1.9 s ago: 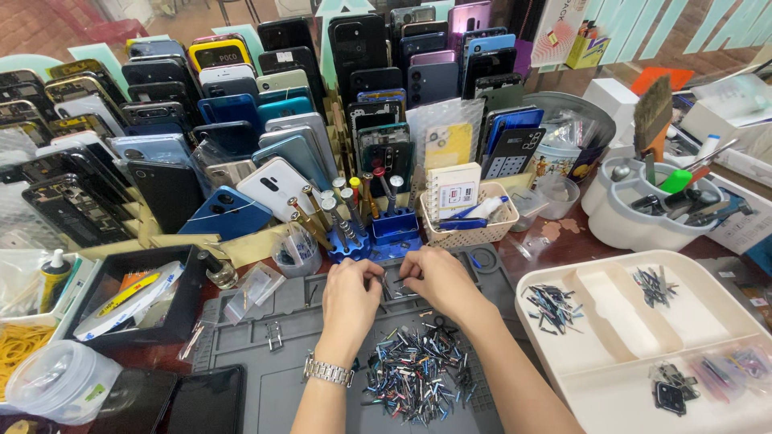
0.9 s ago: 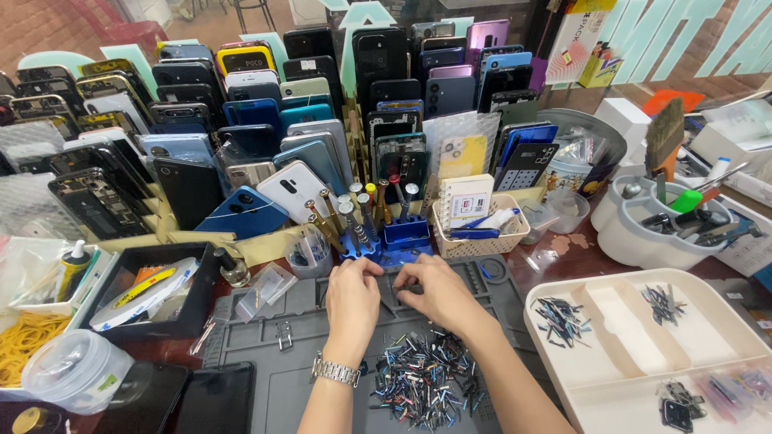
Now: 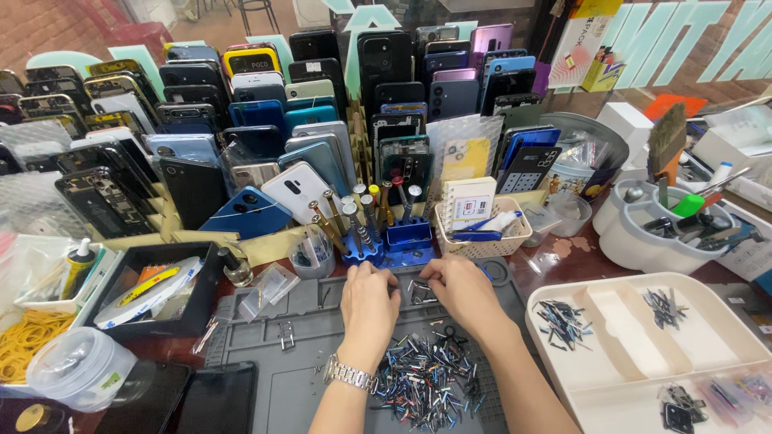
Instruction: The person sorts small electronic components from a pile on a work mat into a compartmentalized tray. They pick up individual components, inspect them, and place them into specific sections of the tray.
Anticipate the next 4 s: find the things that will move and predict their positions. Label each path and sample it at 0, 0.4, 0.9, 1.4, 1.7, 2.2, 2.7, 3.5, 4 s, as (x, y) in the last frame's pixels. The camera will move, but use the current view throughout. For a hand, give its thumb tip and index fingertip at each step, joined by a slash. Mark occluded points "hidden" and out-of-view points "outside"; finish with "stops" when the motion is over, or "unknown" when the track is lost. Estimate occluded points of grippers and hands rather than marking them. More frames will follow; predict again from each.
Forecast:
small bunch of thin phone side buttons: hidden hidden (414, 289) (410, 285) (408, 273) (468, 281) hidden hidden hidden
left hand: (395, 294)/(392, 286) (401, 294)/(396, 291) (400, 287)/(395, 290) (405, 274)/(408, 267) (404, 272)/(405, 265) (466, 287)/(466, 281) (551, 308)/(544, 296) (401, 282)/(397, 281) (402, 291)/(399, 285)
right hand: (433, 282)/(428, 276) (427, 287)/(431, 284) (432, 276)/(436, 272) (424, 284)/(430, 282) (413, 265)/(410, 271) (472, 286)/(468, 287) (579, 321)/(580, 322) (427, 288)/(430, 279) (420, 292)/(431, 287)

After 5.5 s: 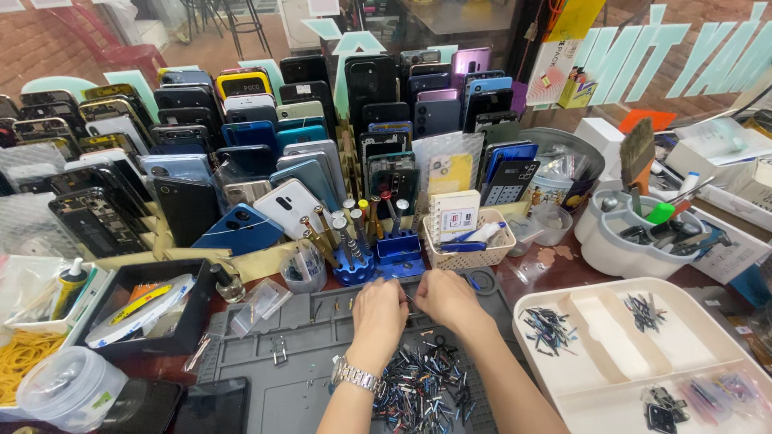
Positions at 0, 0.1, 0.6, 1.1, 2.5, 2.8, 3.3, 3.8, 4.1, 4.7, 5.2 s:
small bunch of dark phone side buttons: hidden hidden (419, 280) (426, 282) (574, 313) (578, 317) (579, 326) hidden hidden hidden hidden
left hand: (401, 306)/(398, 300) (403, 306)/(400, 299) (415, 284)/(414, 284) (418, 285)/(425, 280) (565, 318)/(565, 311) (571, 314)/(569, 308) (578, 322)/(571, 321) (431, 299)/(429, 292) (406, 301)/(403, 296) (405, 295)/(403, 291) (411, 290)/(414, 284)
right hand: (419, 301)/(423, 298) (418, 304)/(424, 299) (422, 282)/(421, 285) (433, 284)/(430, 279) (582, 316)/(574, 321) (579, 327)/(577, 320) (588, 329)/(583, 318) (471, 314)/(472, 304) (433, 308)/(437, 299) (432, 306)/(438, 301) (424, 289)/(425, 281)

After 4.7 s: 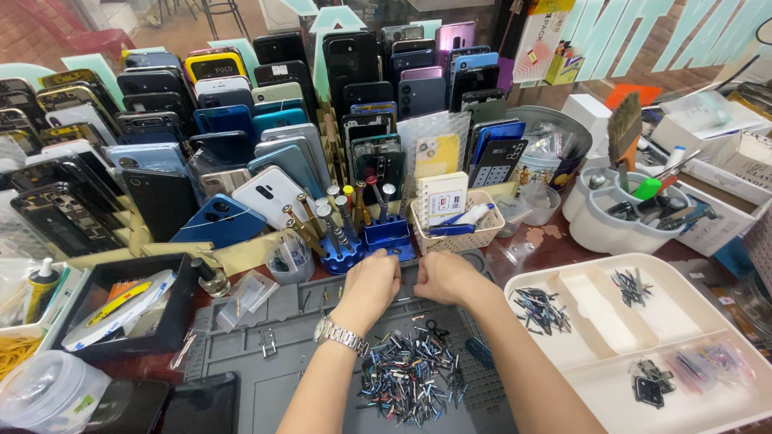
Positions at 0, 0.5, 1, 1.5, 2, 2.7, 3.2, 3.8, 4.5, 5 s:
thin pinkish phone side button: hidden (408, 267) (416, 271) (550, 290) hidden hidden hidden hidden hidden hidden
tiny phone side button: hidden hidden hidden hidden hidden hidden (437, 268) (598, 271) (617, 257) hidden
left hand: (395, 280)/(393, 276) (401, 275)/(404, 269) (413, 276)/(413, 273) (546, 292)/(542, 288) (504, 284)/(496, 287) (390, 282)/(386, 282) (428, 276)/(435, 269) (591, 267)/(587, 268) (610, 256)/(604, 264) (438, 254)/(432, 254)
right hand: (422, 290)/(428, 285) (413, 274)/(414, 265) (417, 275)/(413, 268) (556, 297)/(550, 291) (535, 286)/(534, 279) (435, 284)/(436, 283) (441, 275)/(445, 272) (605, 277)/(611, 276) (629, 260)/(627, 263) (459, 273)/(464, 270)

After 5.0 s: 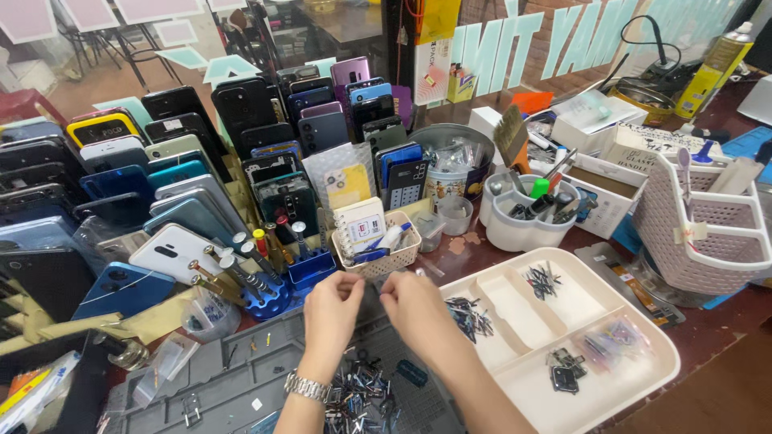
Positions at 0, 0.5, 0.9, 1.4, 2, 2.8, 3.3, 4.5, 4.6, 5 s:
left hand: (361, 281)/(358, 282) (340, 312)/(334, 311) (337, 320)/(333, 316) (343, 330)/(338, 320) (337, 330)/(333, 324) (335, 322)/(333, 316) (329, 327)/(325, 317) (333, 327)/(323, 309) (333, 325)/(323, 311) (338, 304)/(340, 305)
right hand: (383, 297)/(388, 293) (356, 301)/(360, 297) (367, 310)/(366, 302) (369, 317)/(370, 310) (357, 312)/(365, 306) (356, 319)/(355, 309) (356, 319)/(356, 305) (351, 318)/(362, 310) (351, 317)/(361, 310) (341, 300)/(346, 297)

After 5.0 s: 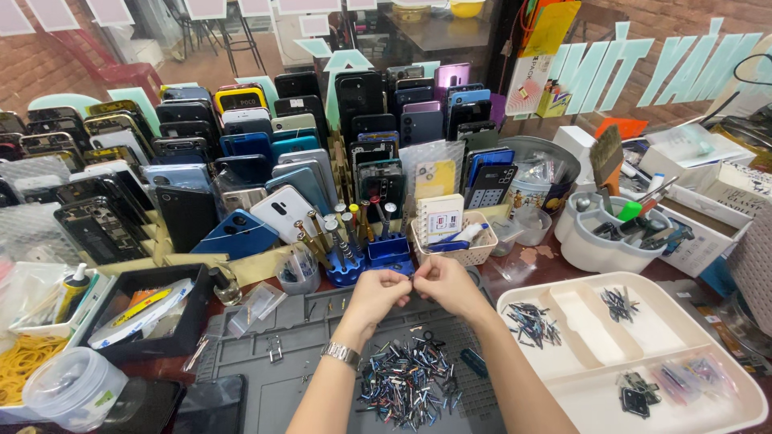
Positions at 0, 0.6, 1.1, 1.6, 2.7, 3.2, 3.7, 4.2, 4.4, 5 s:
few metallic phone side buttons: (411, 278) (410, 273) (411, 277) (414, 280) (413, 278) (533, 286) (545, 286) (572, 280) (621, 284) hidden
left hand: (410, 285)/(410, 287) (403, 278)/(409, 276) (399, 277)/(408, 276) (404, 282)/(411, 280) (402, 278)/(405, 274) (529, 293)/(528, 288) (536, 292)/(534, 286) (567, 288)/(564, 280) (614, 289)/(611, 283) (536, 276)/(531, 270)
right hand: (413, 282)/(417, 281) (415, 277)/(412, 271) (423, 275)/(414, 273) (420, 277)/(416, 276) (431, 274)/(425, 274) (546, 287)/(536, 280) (560, 291)/(550, 284) (589, 279)/(577, 281) (627, 284)/(625, 287) (549, 287)/(549, 279)

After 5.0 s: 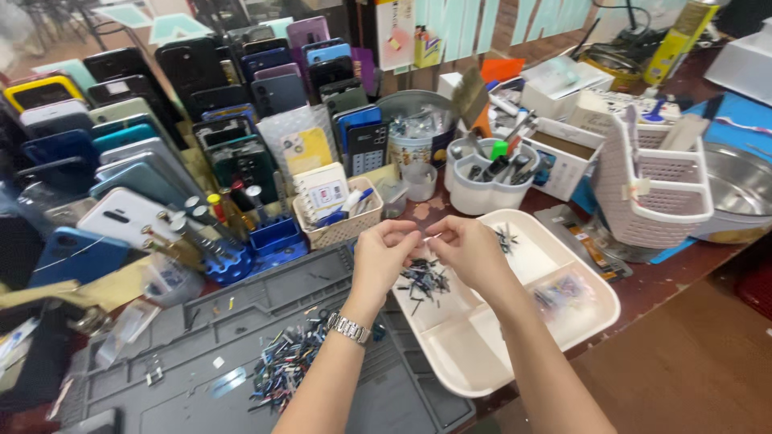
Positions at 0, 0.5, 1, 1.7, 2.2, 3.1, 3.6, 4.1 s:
thin silver phone side button: hidden hidden hidden (340, 255) (385, 238) hidden hidden hidden
left hand: (416, 234)/(414, 229) (306, 275)/(304, 268) (307, 272)/(302, 268) (337, 258)/(338, 251) (315, 253)/(321, 248) (214, 276)/(225, 271) (198, 272)/(211, 268) (302, 323)/(301, 316)
right hand: (429, 242)/(431, 235) (336, 276)/(341, 269) (326, 273)/(332, 271) (348, 257)/(345, 250) (400, 254)/(400, 246) (276, 287)/(275, 282) (264, 286)/(255, 284) (321, 325)/(325, 313)

